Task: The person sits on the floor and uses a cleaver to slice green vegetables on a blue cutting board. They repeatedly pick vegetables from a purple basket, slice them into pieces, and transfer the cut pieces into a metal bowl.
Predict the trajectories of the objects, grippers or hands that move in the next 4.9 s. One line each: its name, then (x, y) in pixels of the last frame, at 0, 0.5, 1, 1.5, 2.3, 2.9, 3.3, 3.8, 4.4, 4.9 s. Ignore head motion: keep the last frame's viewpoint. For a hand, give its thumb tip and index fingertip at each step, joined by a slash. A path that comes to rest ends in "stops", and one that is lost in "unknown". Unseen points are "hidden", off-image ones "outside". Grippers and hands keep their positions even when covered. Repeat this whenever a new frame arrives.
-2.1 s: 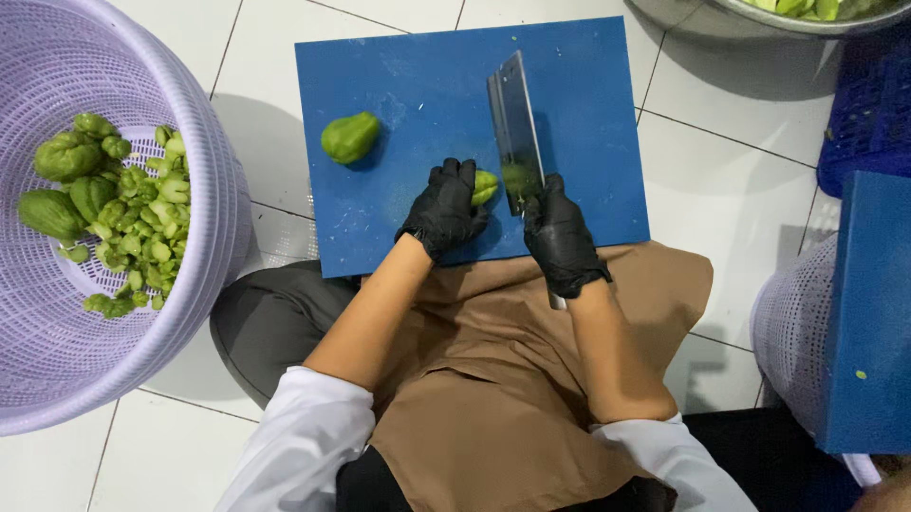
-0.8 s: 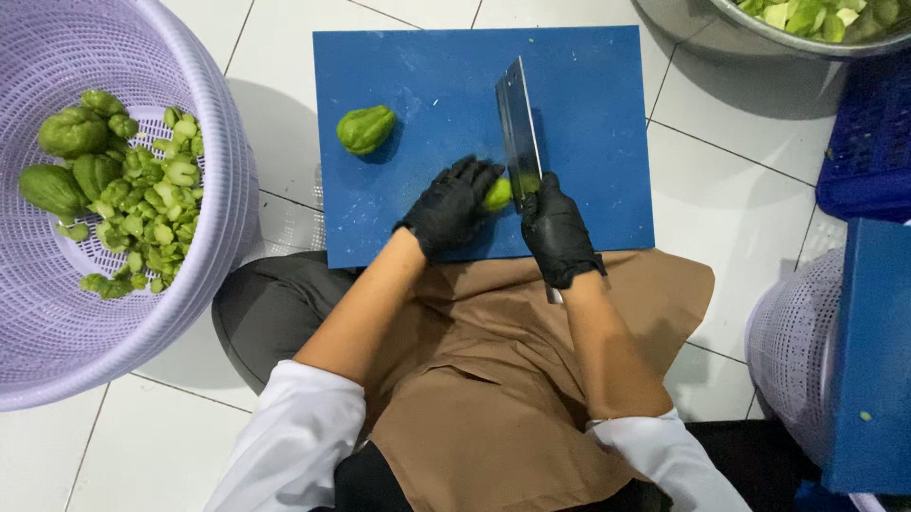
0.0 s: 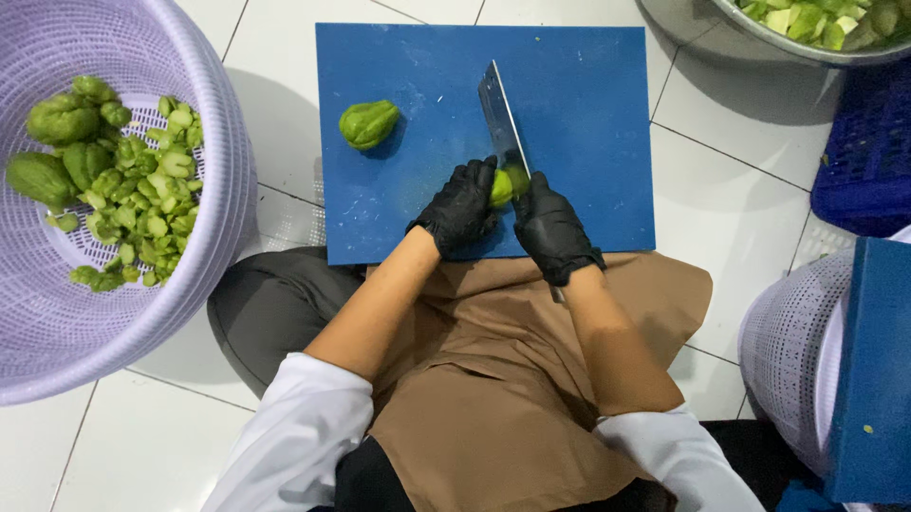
steel cleaver: (507, 138) (505, 139) (518, 117) (507, 113) (517, 110) (499, 114) (550, 115) (563, 124) (564, 190) (509, 134)
green chayote: (494, 188) (453, 198) stops
green chayote: (369, 124) (377, 113) (482, 155) (483, 151) (485, 153) (489, 151) (459, 139) (446, 138) stops
left hand: (491, 214)/(493, 157) (416, 133)/(382, 83) (486, 173)/(485, 135) (485, 173)/(482, 138) (489, 177)/(478, 128) (488, 175)/(479, 134) (464, 132)/(455, 103) (518, 173)/(526, 161) (522, 165)/(518, 130) (501, 149)/(496, 101)
right hand: (521, 203)/(530, 183) (520, 187)/(526, 177) (528, 169)/(527, 160) (517, 166)/(517, 156) (528, 165)/(529, 162) (508, 173)/(513, 160) (559, 162)/(552, 148) (569, 175)/(565, 166) (559, 228)/(558, 227) (516, 201)/(508, 191)

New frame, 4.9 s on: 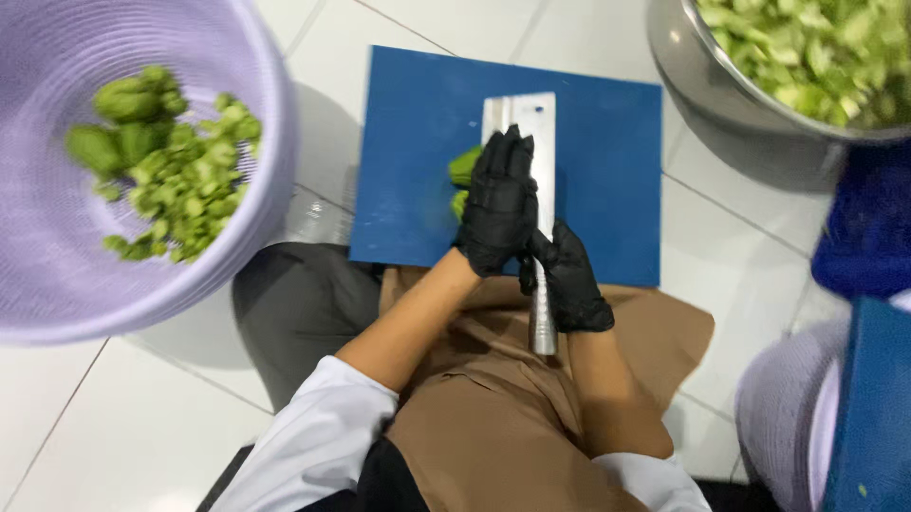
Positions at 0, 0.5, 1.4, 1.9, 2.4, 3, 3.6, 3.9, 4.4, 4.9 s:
steel cleaver: (534, 171) (183, 105) (601, 218) (565, 216) (549, 212) (537, 203) (543, 205) (543, 201) (542, 199) (538, 213)
green chayote: (461, 205) (461, 205) (533, 219) (521, 219) (524, 219) (526, 218) (524, 206) (504, 210) (504, 214) (518, 216)
left hand: (524, 184)/(526, 140) (157, 143)/(96, 112) (531, 234)/(539, 195) (504, 239)/(507, 194) (516, 235)/(516, 202) (522, 234)/(521, 205) (513, 215)/(530, 188) (490, 201)/(509, 162) (493, 217)/(490, 191) (510, 218)/(509, 196)
right hand: (533, 232)/(526, 223) (227, 155)/(220, 147) (595, 259)/(594, 246) (570, 273)/(570, 266) (560, 277)/(563, 268) (550, 272)/(560, 251) (546, 238)/(543, 235) (547, 240)/(546, 243) (551, 257)/(561, 243) (552, 270)/(559, 256)

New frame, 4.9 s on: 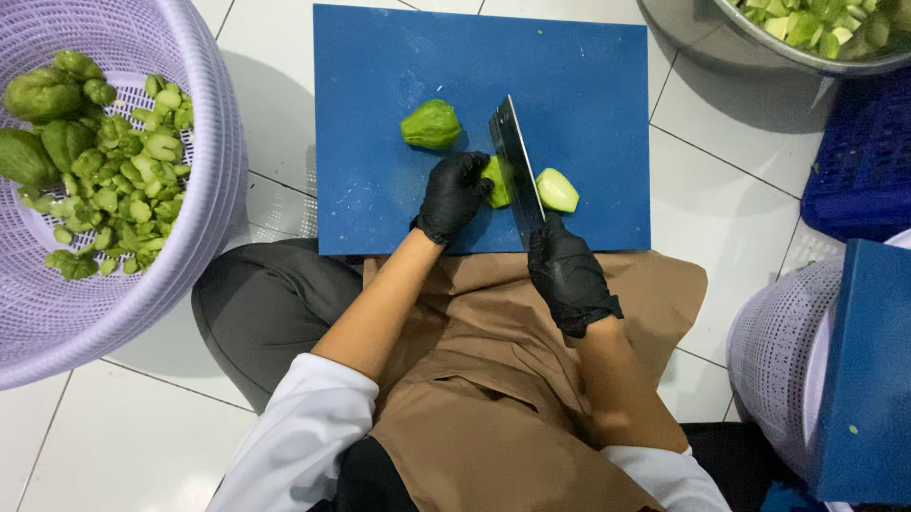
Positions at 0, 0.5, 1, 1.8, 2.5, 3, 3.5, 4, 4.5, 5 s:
steel cleaver: (517, 176) (507, 167) (521, 155) (513, 169) (509, 172) (484, 133) (531, 155) (537, 166) (530, 169) (514, 127)
green chayote: (495, 182) (498, 183) (495, 191) (485, 177) (487, 178) (482, 177) (466, 163) (502, 167) stops
left hand: (488, 183)/(485, 160) (490, 185)/(487, 163) (489, 201)/(504, 170) (482, 183)/(475, 157) (486, 184)/(478, 167) (485, 184)/(475, 169) (474, 164)/(470, 143) (506, 162)/(501, 135) stops
right hand: (536, 236)/(542, 221) (522, 251)/(531, 232) (533, 198)/(530, 200) (527, 224)/(531, 201) (525, 229)/(527, 218) (493, 204)/(499, 193) (539, 207)/(530, 207) (547, 211)/(545, 206) (546, 222)/(547, 221) (525, 184)/(530, 183)

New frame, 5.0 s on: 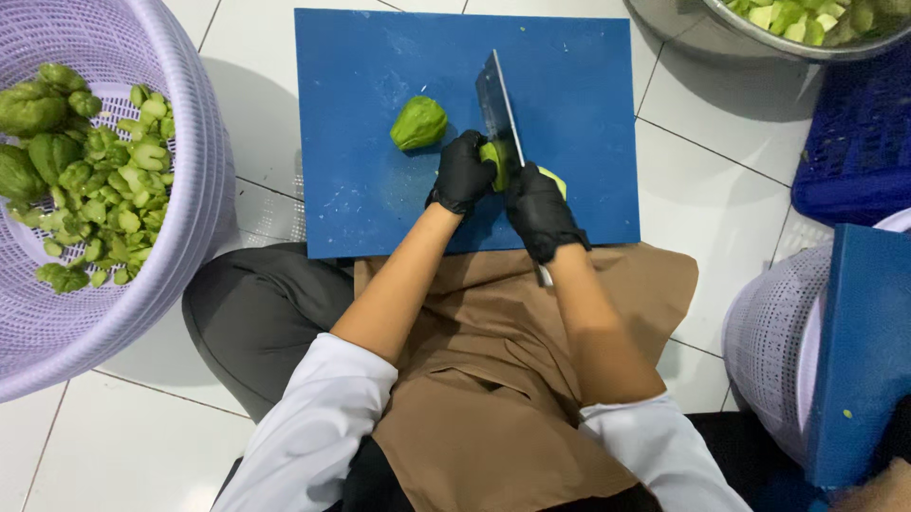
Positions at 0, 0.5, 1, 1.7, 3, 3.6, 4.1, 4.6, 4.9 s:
steel cleaver: (501, 124) (519, 138) (600, 130) (655, 118) (476, 160) (489, 157) (476, 156) (473, 176) (473, 176)
green chayote: (492, 164) (497, 158) (502, 152) (500, 154) (465, 182) (472, 199) (457, 186) stops
left hand: (494, 157)/(487, 138) (493, 153)/(484, 123) (492, 147)/(485, 105) (541, 198)/(554, 180) (455, 190)/(456, 175) (459, 202)/(480, 182) (460, 179)/(452, 160) (450, 185)/(443, 166) (450, 187)/(442, 167)
right hand: (514, 180)/(519, 178) (525, 179)/(523, 188) (591, 183)/(590, 174) (632, 192)/(627, 182) (489, 224)/(496, 220) (497, 198)/(497, 208) (488, 203)/(488, 192) (495, 227)/(495, 224) (495, 228)/(496, 224)

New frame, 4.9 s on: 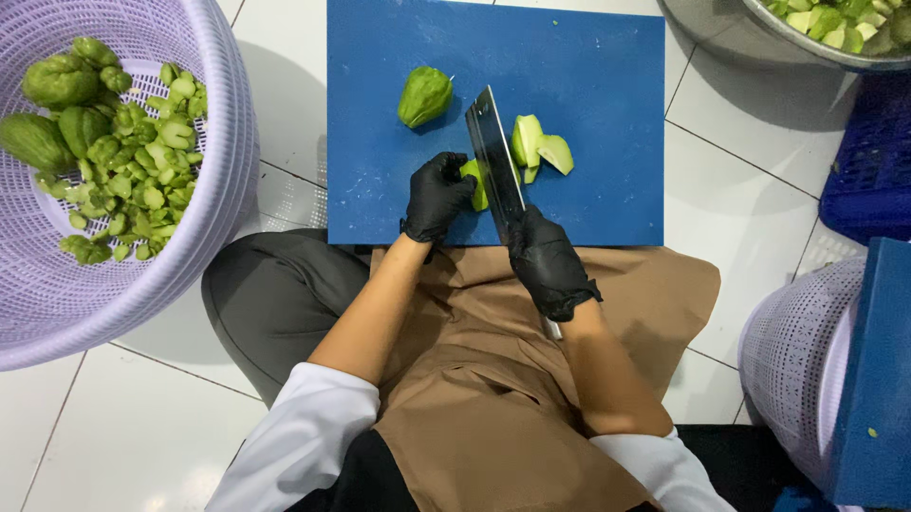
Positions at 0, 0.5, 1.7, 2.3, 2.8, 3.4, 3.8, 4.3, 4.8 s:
steel cleaver: (497, 171) (477, 139) (527, 169) (513, 138) (533, 138) (616, 143) (585, 146) stops
green chayote: (474, 183) (476, 185) (495, 170) (497, 168) (496, 153) (520, 144) (520, 138) (501, 137) (493, 145)
left hand: (472, 181)/(465, 161) (474, 182)/(467, 162) (499, 188)/(492, 161) (500, 188)/(494, 162) (496, 165)/(487, 139) (520, 181)/(494, 115) (498, 163)/(492, 107) (499, 144)/(491, 103) (464, 118)/(480, 89)
right hand: (517, 225)/(518, 221) (489, 212)/(492, 199) (543, 216)/(537, 207) (522, 186)/(521, 187) (538, 185)/(535, 185) (613, 180)/(609, 176) (576, 186)/(607, 191) (502, 116)/(507, 91) (513, 118)/(509, 92)

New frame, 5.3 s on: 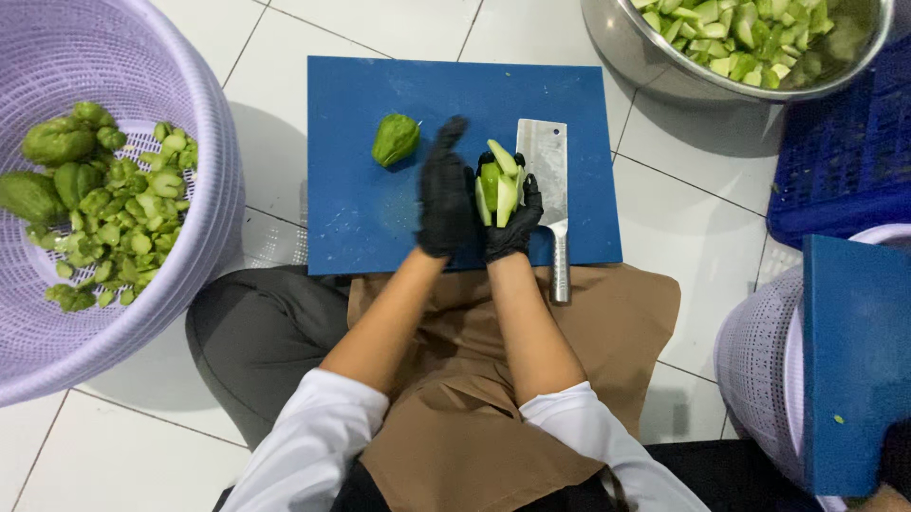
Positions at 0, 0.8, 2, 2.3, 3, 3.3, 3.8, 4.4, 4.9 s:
steel cleaver: (544, 179) (544, 179) (474, 174) (470, 167) (480, 163) (480, 165) (466, 165) (485, 188) (457, 197)
green chayote: (396, 139) (396, 139) (440, 186) (446, 174) (456, 174) (458, 176) (458, 176) (441, 207) (441, 208)
left hand: (456, 163)/(459, 129) (412, 208)/(406, 185) (441, 209)/(418, 169) (459, 198)/(437, 162) (466, 190)/(454, 160) (465, 191)/(455, 160) (467, 193)/(452, 161) (435, 211)/(429, 182) (441, 215)/(432, 193)
right hand: (538, 168)/(521, 142) outside (495, 237)/(498, 226) (494, 229)/(501, 204) (507, 226)/(513, 204) (512, 232)/(517, 202) (489, 231)/(497, 212) (504, 237)/(506, 239) (485, 249)/(490, 241)

